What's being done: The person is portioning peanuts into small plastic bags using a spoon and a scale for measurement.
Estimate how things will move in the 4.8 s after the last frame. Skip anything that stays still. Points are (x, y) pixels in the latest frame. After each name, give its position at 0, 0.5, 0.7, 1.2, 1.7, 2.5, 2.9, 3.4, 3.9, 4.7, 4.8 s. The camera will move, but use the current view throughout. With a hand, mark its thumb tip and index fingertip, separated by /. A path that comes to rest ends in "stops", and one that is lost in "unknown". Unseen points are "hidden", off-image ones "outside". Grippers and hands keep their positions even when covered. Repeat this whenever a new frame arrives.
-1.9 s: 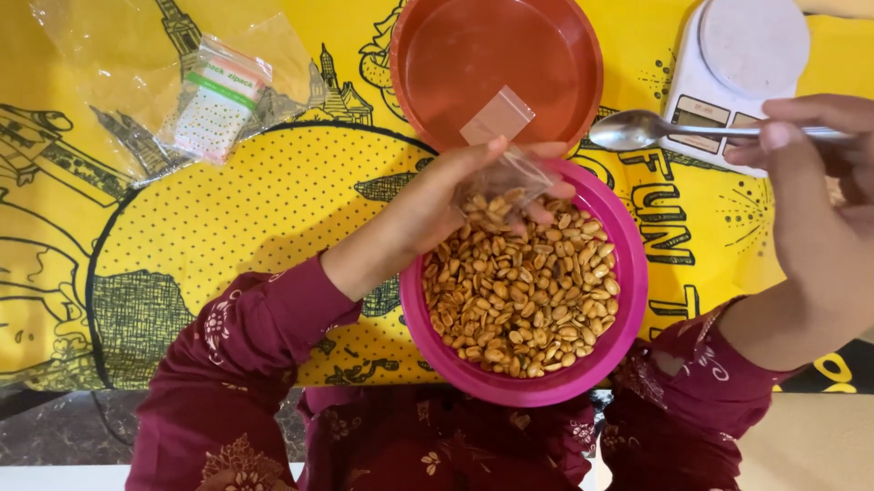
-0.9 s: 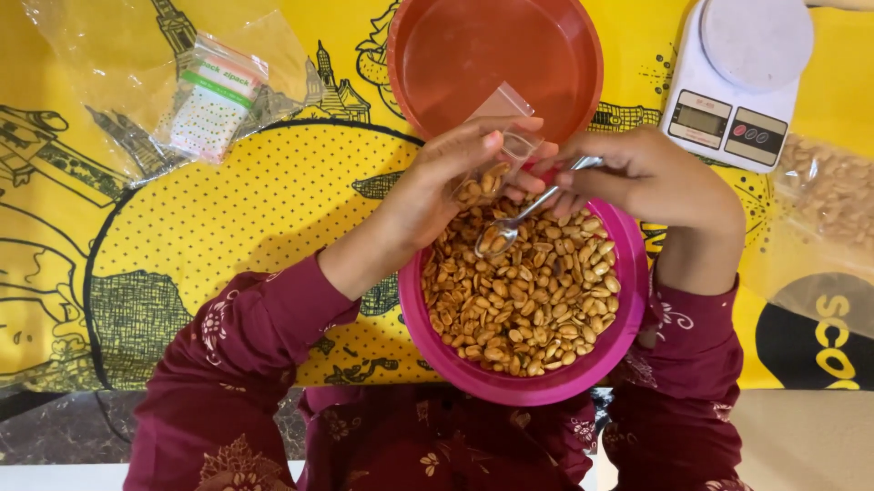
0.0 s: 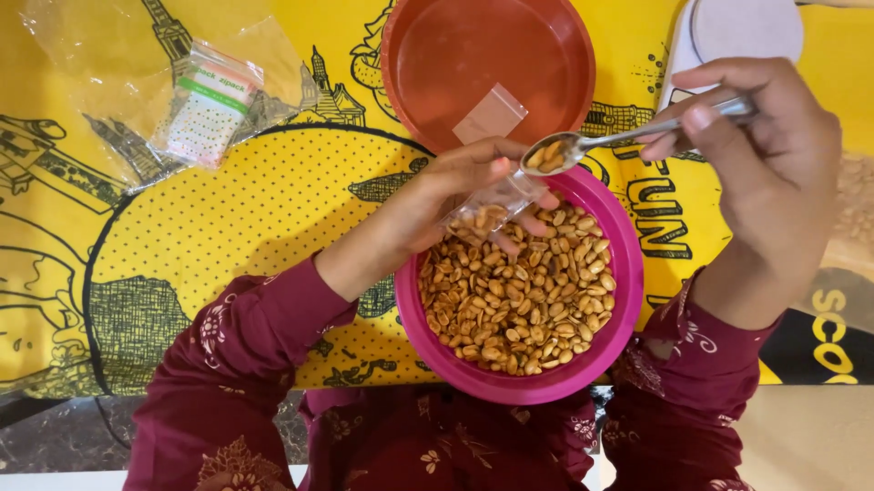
metal spoon: (631, 135) (575, 162) (606, 151) (639, 140) (587, 175) (538, 195) (606, 195) (631, 143) (592, 167) (585, 172) (574, 185)
small clear zip bag: (494, 207) (493, 197) (494, 197) (491, 194) (486, 179) (488, 182) (488, 185) (492, 198) stops
left hand: (510, 171)/(542, 169) (499, 147)/(553, 164) (498, 145)/(552, 171) (495, 146)/(549, 160) (481, 130)/(539, 126) (488, 135)/(537, 119) (494, 146)/(542, 127) (506, 161)/(550, 162) (506, 155)/(558, 163) stops
right hand: (688, 108)/(681, 85) (615, 155)/(602, 125) (656, 142)/(647, 118) (698, 116)/(699, 95) (623, 162)/(596, 141) (562, 181)/(542, 192) (653, 165)/(621, 172) (688, 122)/(668, 122) (652, 166)/(622, 167) (647, 176)/(613, 178) (649, 179)/(607, 180)

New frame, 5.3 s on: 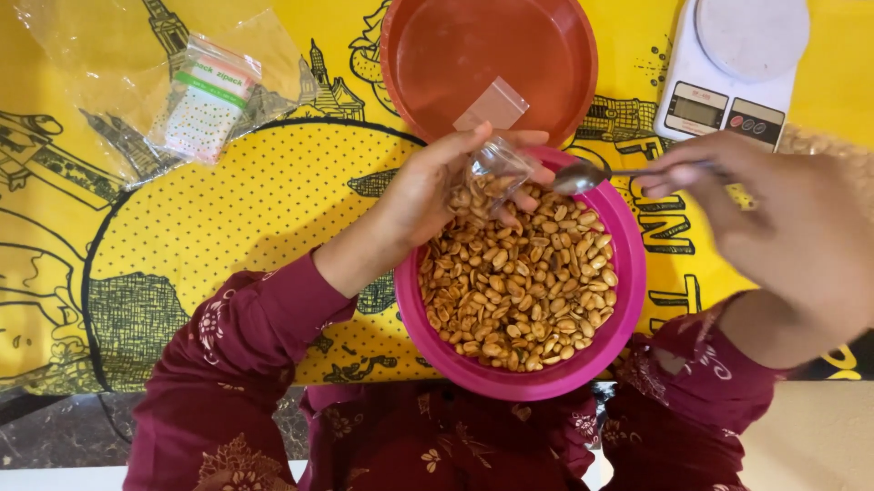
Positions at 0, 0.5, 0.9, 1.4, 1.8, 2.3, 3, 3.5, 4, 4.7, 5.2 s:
metal spoon: (631, 172) (592, 176) (563, 178) (526, 216) (525, 216) (547, 211) (652, 149) (649, 135) (622, 149) (605, 162) (611, 163)
small clear zip bag: (489, 177) (484, 171) (484, 171) (485, 172) (484, 173) (489, 171) (498, 184) (501, 193) stops
left hand: (491, 130)/(549, 142) (477, 118)/(536, 127) (475, 118)/(535, 129) (476, 117)/(535, 130) (478, 119)/(536, 130) (487, 122)/(543, 141) (502, 145)/(545, 155) (508, 157)/(554, 177) (512, 159)/(558, 162) (508, 152)/(555, 164) (505, 150)/(552, 169)
right hand: (676, 170)/(652, 162) (562, 191)/(534, 197) (600, 175)/(564, 177) (560, 205)/(531, 210) (557, 197)/(530, 207) (581, 188)/(555, 201) (707, 122)/(702, 110) (701, 108)/(698, 101) (670, 130)/(657, 123) (652, 157)/(639, 138) (654, 163)/(638, 154)

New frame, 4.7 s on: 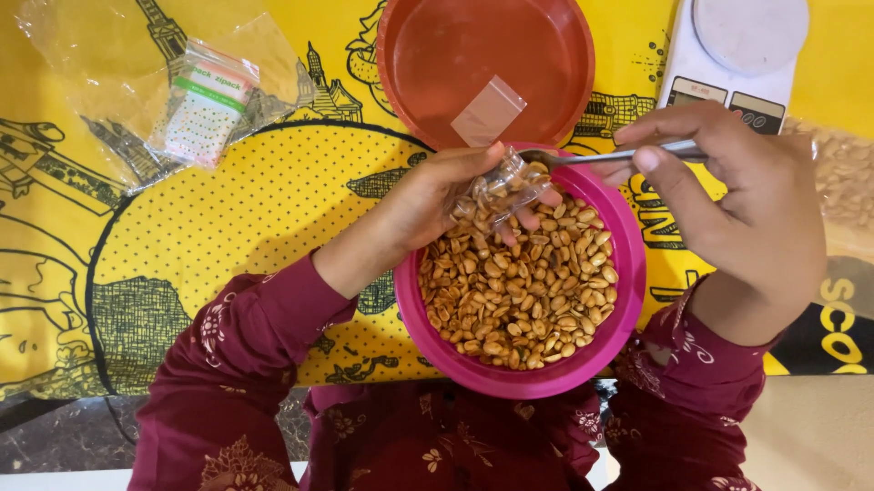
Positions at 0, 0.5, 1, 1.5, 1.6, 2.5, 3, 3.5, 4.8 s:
metal spoon: (601, 158) (607, 158) (612, 158) (611, 158) (601, 166) (621, 143) (674, 141) (617, 188) (558, 240)
small clear zip bag: (498, 192) (499, 188) (500, 189) (502, 192) (500, 195) (504, 189) (501, 179) (491, 177) (515, 177)
left hand: (503, 149)/(552, 160) (500, 147)/(549, 166) (501, 147)/(546, 171) (508, 163)/(555, 169) (514, 179)/(553, 176) (519, 197)/(549, 185) (515, 176)/(551, 157) (506, 154)/(539, 153) (528, 183)/(534, 147)
right hand: (647, 152)/(635, 134) (650, 158)/(634, 149) (655, 148)/(642, 145) (659, 142)/(640, 148) (651, 151)/(629, 159) (677, 117)/(655, 124) (739, 115)/(714, 120) (666, 190)/(631, 183) (540, 191)/(548, 182)

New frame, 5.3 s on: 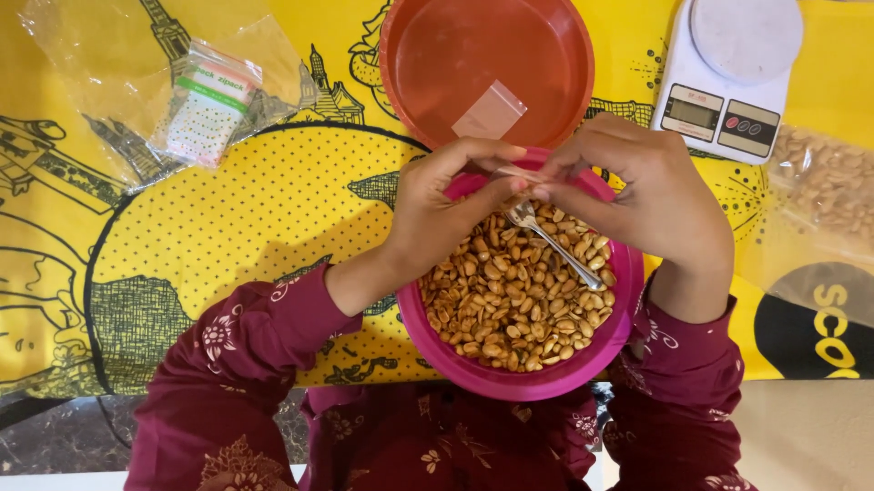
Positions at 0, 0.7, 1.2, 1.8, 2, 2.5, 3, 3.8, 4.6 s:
small clear zip bag: (516, 183) (521, 193) (522, 199) (528, 202) (525, 196) (616, 48) (559, 28) stops
small clear zip bag: (489, 113) (489, 113) (489, 113) (489, 113) (489, 113) (489, 113) (489, 113) (540, 66) (517, 172)
left hand: (523, 187)/(521, 153) (516, 184)/(524, 167) (522, 189)/(526, 178) (523, 190)/(530, 177) (517, 181)/(526, 174) (502, 153)/(512, 150) (487, 132)/(506, 140) (506, 152)/(512, 161) (545, 206)/(525, 203)
right hand: (535, 196)/(542, 183) (532, 188)/(539, 176) (535, 182)/(537, 181) (532, 187)/(547, 187) (530, 189)/(557, 186) (638, 54)/(639, 63) outside (568, 71)/(562, 63) (531, 208)/(566, 211)

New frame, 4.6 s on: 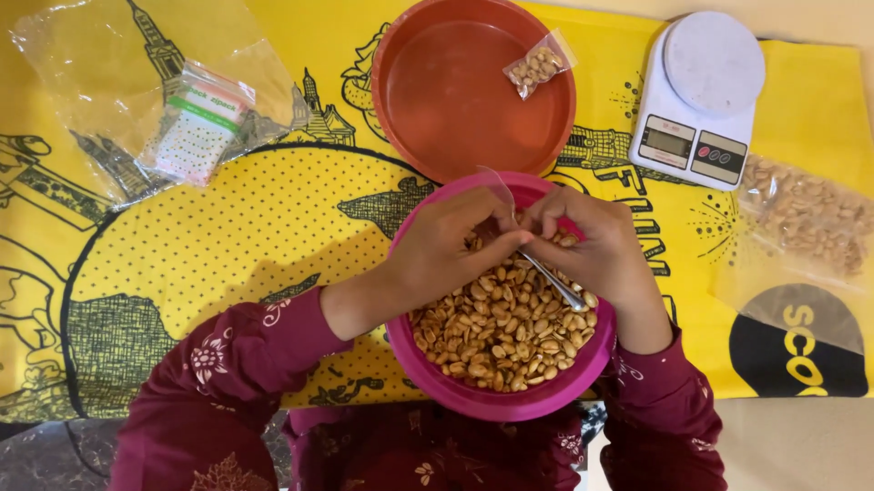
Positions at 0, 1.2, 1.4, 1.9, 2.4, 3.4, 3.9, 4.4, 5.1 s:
metal spoon: (544, 270) (544, 270) (544, 270) (544, 270) (544, 270) (544, 270) (544, 268) (540, 270) (546, 230)
small clear zip bag: (501, 202) (515, 218) (518, 211) (521, 191) (523, 197) (523, 219) (499, 206) stops
left hand: (527, 234)/(509, 231) (515, 232)/(507, 232) (508, 230)/(500, 235) (498, 195)/(475, 138) (494, 192)/(468, 138) (540, 247)/(524, 203) (525, 221)/(495, 183) (524, 221)/(496, 164) (523, 219)/(499, 170)
right hand: (515, 234)/(548, 238) (526, 223)/(517, 230) (528, 218)/(522, 225) (559, 194)/(563, 185) (546, 208)/(553, 182) (524, 226)/(532, 211) (537, 288)/(549, 271) (534, 277)/(539, 263) (533, 229)/(532, 221)

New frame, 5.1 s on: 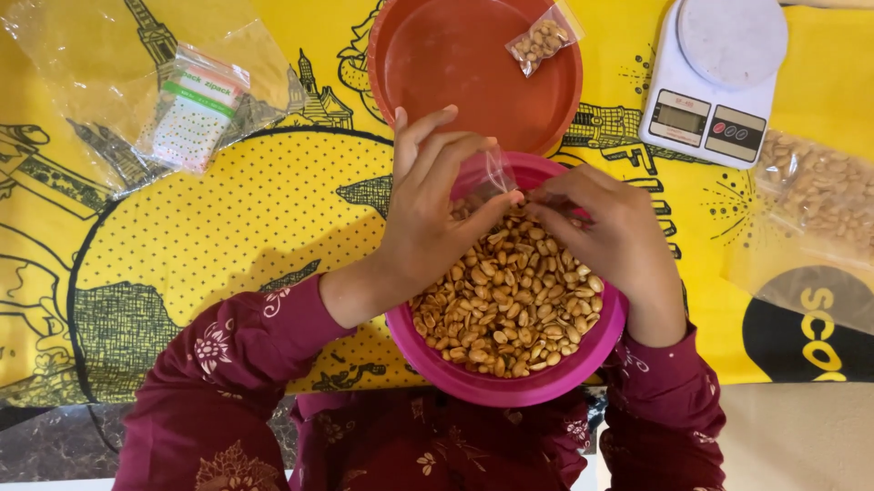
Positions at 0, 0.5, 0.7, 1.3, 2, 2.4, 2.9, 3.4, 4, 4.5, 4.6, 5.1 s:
metal spoon: (541, 205) (550, 188) (539, 186) (542, 194) (617, 164) (557, 199) (575, 183) (556, 187) (594, 182) (595, 193) (564, 212) (559, 212)
small clear zip bag: (489, 180) (488, 180) (488, 181) (486, 185) (492, 183) (501, 193) (492, 186) (493, 187) (492, 188) (507, 205) (508, 206) (508, 215)
left hand: (520, 196)/(495, 145) (522, 198)/(495, 150) (522, 199)/(494, 153) (521, 198)/(494, 157) (524, 204)/(502, 157) (530, 223)/(514, 165) (522, 205)/(501, 155) (522, 207)/(501, 156) (523, 209)/(504, 158) (535, 232)/(522, 171) (536, 234)/(524, 176) (540, 240)/(528, 190)
right hand: (533, 208)/(532, 199) (535, 196)/(528, 182) (544, 178)/(526, 176) (558, 175)/(539, 191) (698, 139)/(675, 164) (607, 202)/(582, 201) (607, 183)/(590, 184) (579, 156)/(563, 181) (645, 135)/(620, 158) (658, 189)/(628, 195) (600, 222)/(579, 214) (580, 221)/(561, 213)

